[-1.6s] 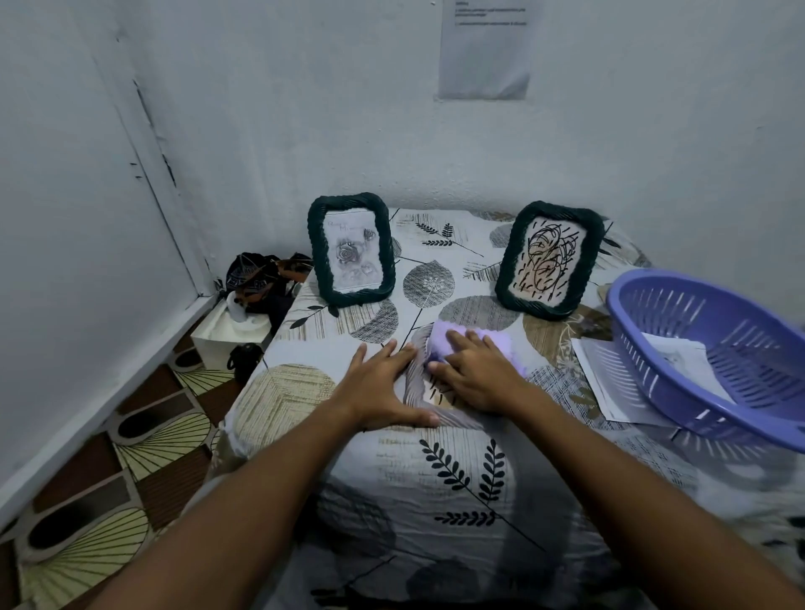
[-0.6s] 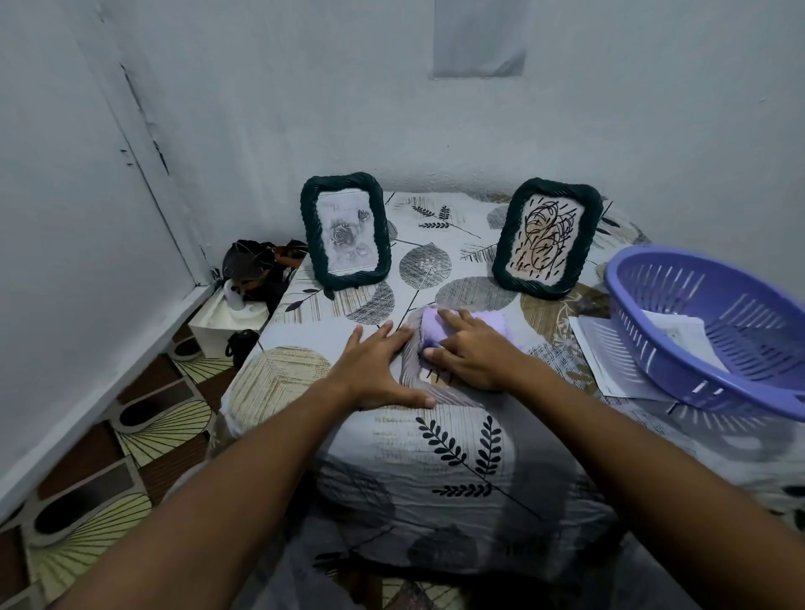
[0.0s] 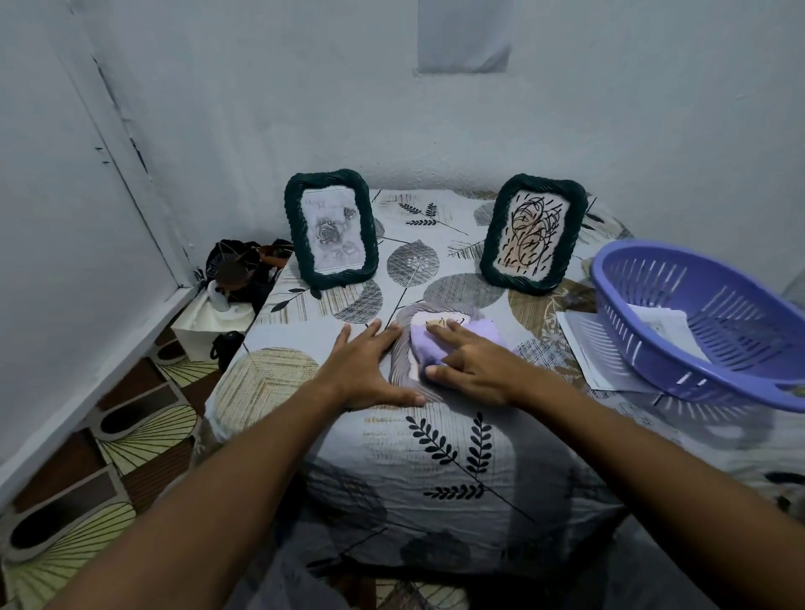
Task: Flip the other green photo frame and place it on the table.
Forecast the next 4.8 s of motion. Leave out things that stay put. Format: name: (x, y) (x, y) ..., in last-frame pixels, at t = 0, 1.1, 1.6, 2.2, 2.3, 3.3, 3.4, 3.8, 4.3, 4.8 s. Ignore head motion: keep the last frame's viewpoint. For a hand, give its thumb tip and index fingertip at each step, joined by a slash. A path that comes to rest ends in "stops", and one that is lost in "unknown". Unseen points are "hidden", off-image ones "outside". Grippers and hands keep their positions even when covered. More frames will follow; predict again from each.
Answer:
purple towel: (450, 336) (471, 322) (471, 339) (474, 300) (473, 301) (465, 305) (468, 300) (453, 314) stops
right hand: (426, 369)/(423, 371) (461, 344)/(464, 360) (470, 360)/(471, 369) (457, 313)/(467, 323) (457, 317)/(468, 329) (450, 325)/(459, 327) (449, 320)/(459, 319) (435, 337)/(436, 335) (424, 348)/(420, 339) (427, 343)/(424, 341)

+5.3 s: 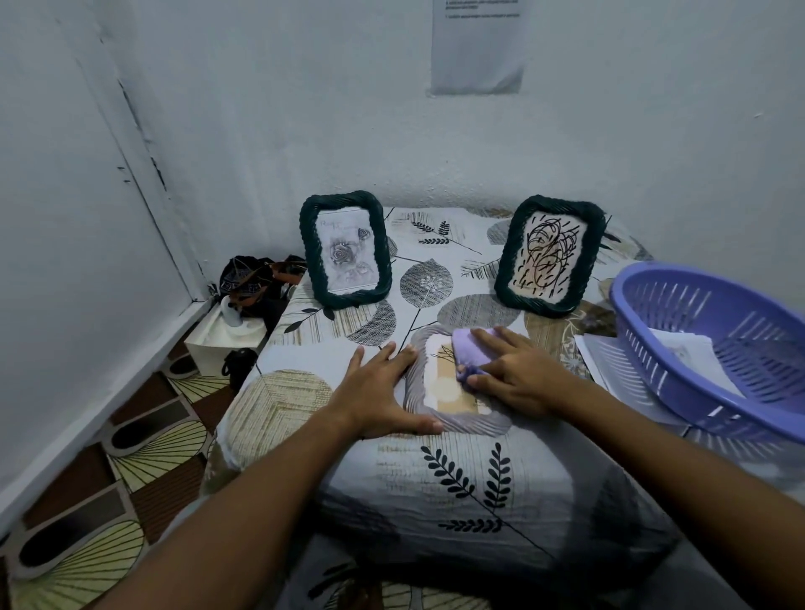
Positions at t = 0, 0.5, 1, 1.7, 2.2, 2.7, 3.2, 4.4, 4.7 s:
purple towel: (473, 347) (469, 367) (492, 340) (490, 334) (496, 349) (494, 340) (490, 350) (475, 349) (477, 350)
gray photo frame with flower print: (453, 379) (448, 381) (454, 377) (459, 377) (454, 378) (452, 377) (447, 379) (431, 388) (430, 387)
right hand: (466, 376)/(458, 369) (469, 400)/(455, 392) (457, 372)/(464, 377) (476, 362)/(488, 370) (467, 387)/(462, 382) (451, 361)/(467, 366) (454, 381)/(459, 381) (428, 384)/(418, 375) (428, 384)/(418, 376)

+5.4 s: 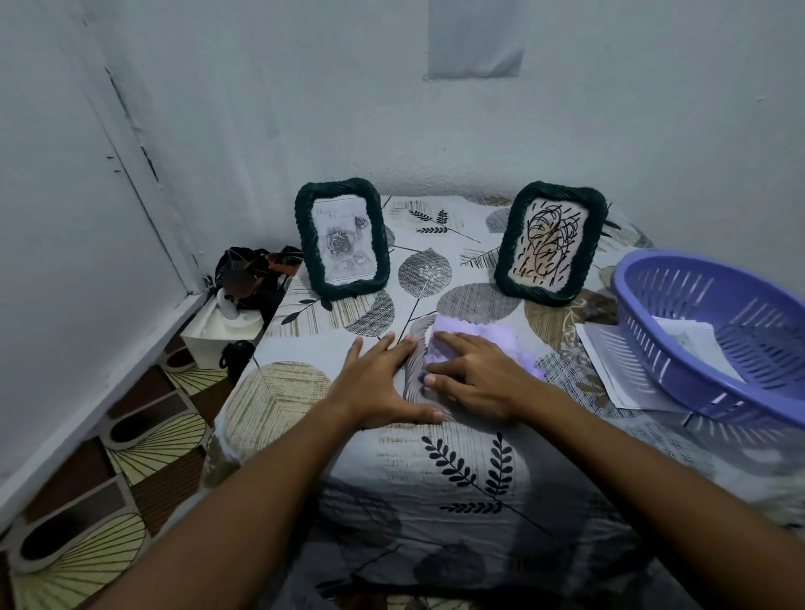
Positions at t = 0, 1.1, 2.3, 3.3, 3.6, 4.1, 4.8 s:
purple towel: (479, 338) (493, 336) (505, 329) (508, 333) (516, 359) (502, 331) (489, 324)
gray photo frame with flower print: (430, 376) (445, 369) (453, 368) (457, 368) (457, 369) (451, 371) (451, 372)
left hand: (443, 417)/(415, 334) (442, 418)/(415, 335) (444, 417)/(415, 335) (444, 417)/(416, 336) (448, 419)/(416, 333) (443, 421)/(417, 335) (443, 419)/(403, 320)
right hand: (428, 375)/(417, 367) (456, 372)/(442, 348) (459, 354)/(457, 329) (463, 347)/(460, 334) (478, 394)/(462, 381) (441, 348)/(442, 331) (429, 344)/(434, 322)

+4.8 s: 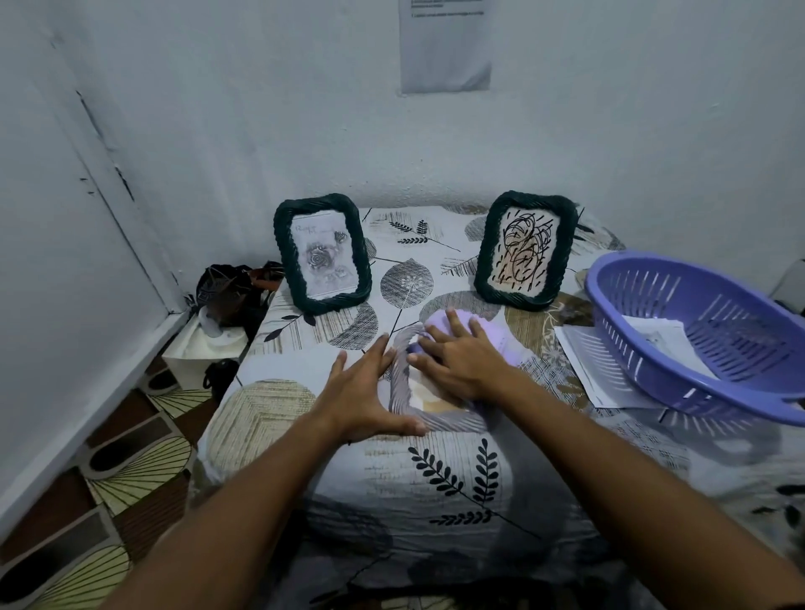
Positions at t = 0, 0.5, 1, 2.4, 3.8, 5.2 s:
purple towel: (470, 332) (460, 372) (477, 334) (475, 360) (421, 351) (298, 397)
gray photo frame with flower print: (434, 381) (440, 370) (436, 378) (442, 379) (442, 444) (442, 444)
left hand: (428, 429)/(386, 332) (429, 425)/(384, 328) (429, 427)/(385, 328) (428, 427)/(383, 328) (329, 309)/(369, 330) (375, 343)/(358, 327)
right hand: (412, 354)/(417, 332) (435, 414)/(415, 400) (416, 354)/(420, 336) (463, 397)/(449, 390) (455, 297)/(416, 310) (465, 327)/(473, 343)

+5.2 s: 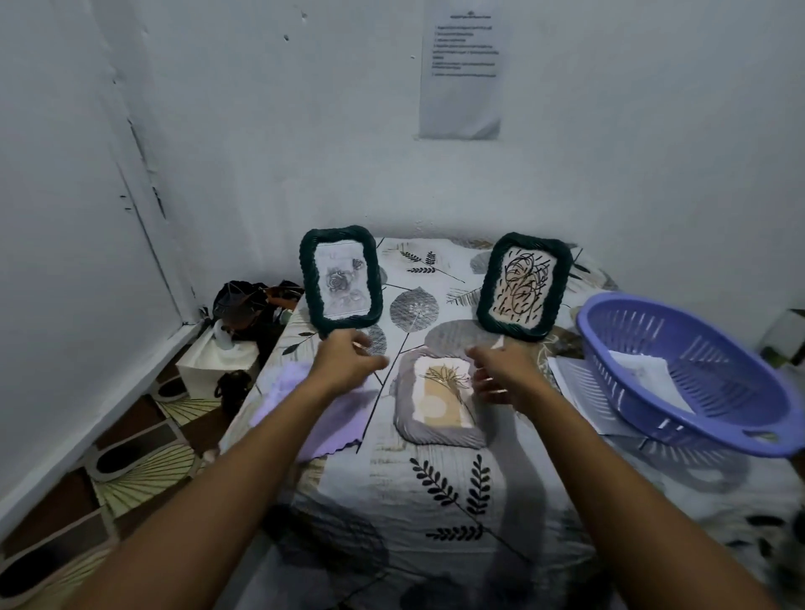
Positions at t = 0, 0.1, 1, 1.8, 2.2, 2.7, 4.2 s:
gray photo frame with flower print: (443, 396) (443, 396) (472, 330) (452, 315) (444, 262) stops
left hand: (386, 361)/(371, 346) (410, 366)/(394, 352) (396, 333)/(398, 312) (387, 296)/(410, 306) (398, 253)/(411, 270) stops
right hand: (467, 352)/(473, 366) (480, 355)/(488, 372) (494, 333)/(495, 315) (485, 323)/(483, 308) (475, 284)/(472, 273) (469, 276)/(468, 266) (458, 272)/(459, 266)

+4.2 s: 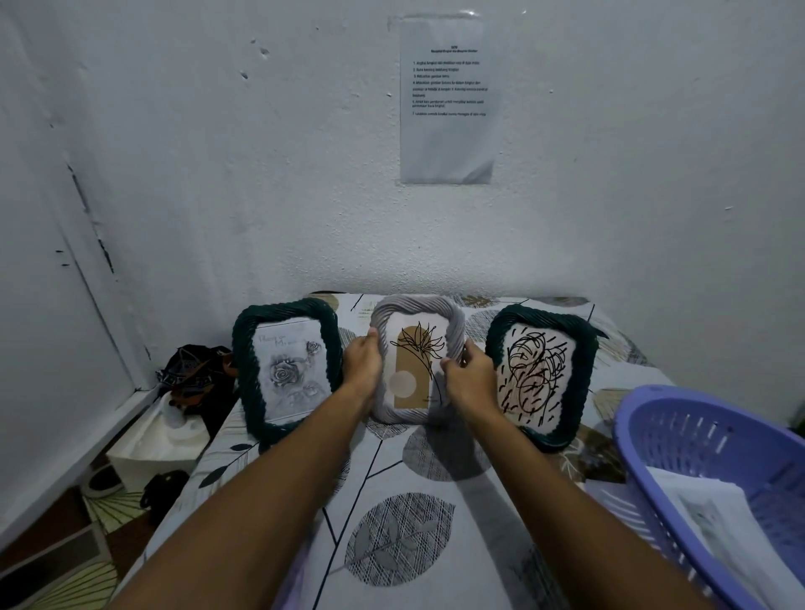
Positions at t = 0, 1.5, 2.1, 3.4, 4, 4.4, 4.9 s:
gray photo frame with flower print: (416, 360) (415, 378) stops
green photo frame with black line art: (538, 375) (519, 393) (434, 508) (435, 555) (417, 573) (417, 568) (416, 566)
left hand: (371, 328)/(387, 344) (470, 356)/(480, 383) (393, 460)/(393, 450) (363, 527)/(358, 533) (338, 538)/(340, 546) (386, 483)/(362, 491) (370, 485)/(364, 486)
right hand: (447, 357)/(447, 347) (565, 413)/(563, 389) (487, 537)/(479, 509) (513, 559)/(498, 531) (486, 563)/(483, 563) (448, 477)/(454, 488) (453, 484)/(452, 485)

